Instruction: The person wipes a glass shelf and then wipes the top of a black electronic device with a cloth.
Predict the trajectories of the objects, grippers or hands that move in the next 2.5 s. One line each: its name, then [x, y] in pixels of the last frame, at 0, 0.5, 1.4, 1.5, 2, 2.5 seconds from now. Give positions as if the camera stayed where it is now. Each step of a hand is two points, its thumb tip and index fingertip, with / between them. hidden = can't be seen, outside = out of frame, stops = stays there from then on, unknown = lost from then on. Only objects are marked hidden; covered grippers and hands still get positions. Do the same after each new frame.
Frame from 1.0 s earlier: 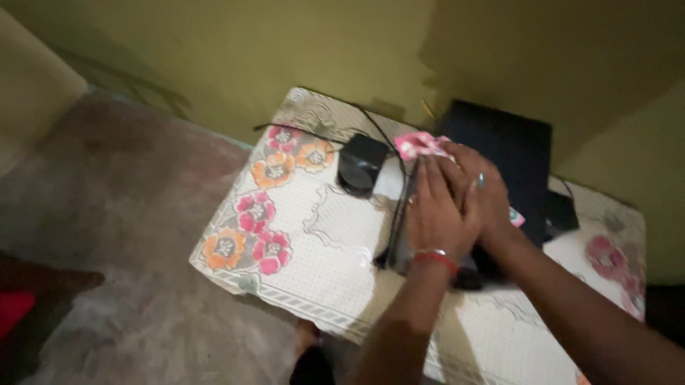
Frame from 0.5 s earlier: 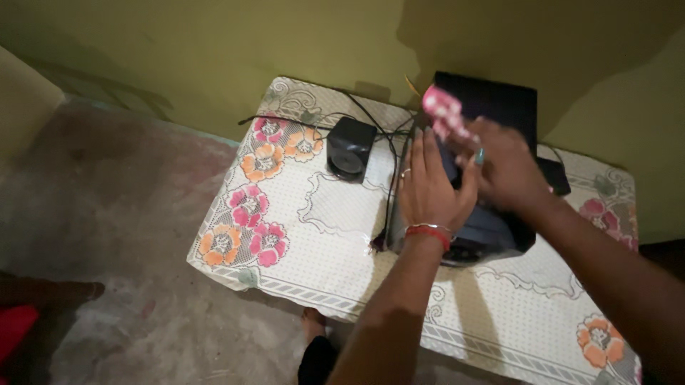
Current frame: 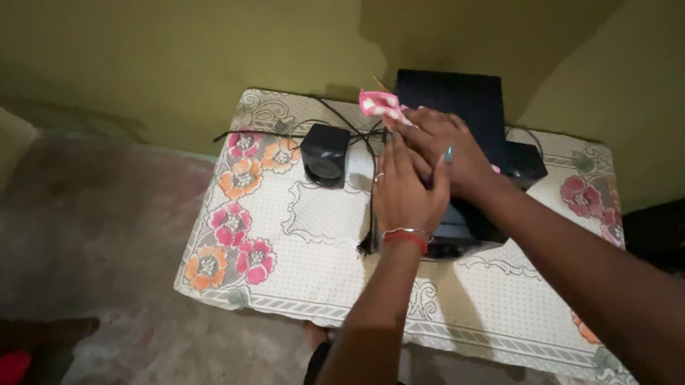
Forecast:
pink and white patterned cloth: [390, 110] [388, 88] [368, 131] [366, 134] [409, 88] [396, 72]
right hand: [407, 151]/[392, 117] [398, 132]/[390, 100] [389, 162]/[381, 132] [397, 180]/[388, 145] [410, 131]/[411, 98] [408, 123]/[400, 89]

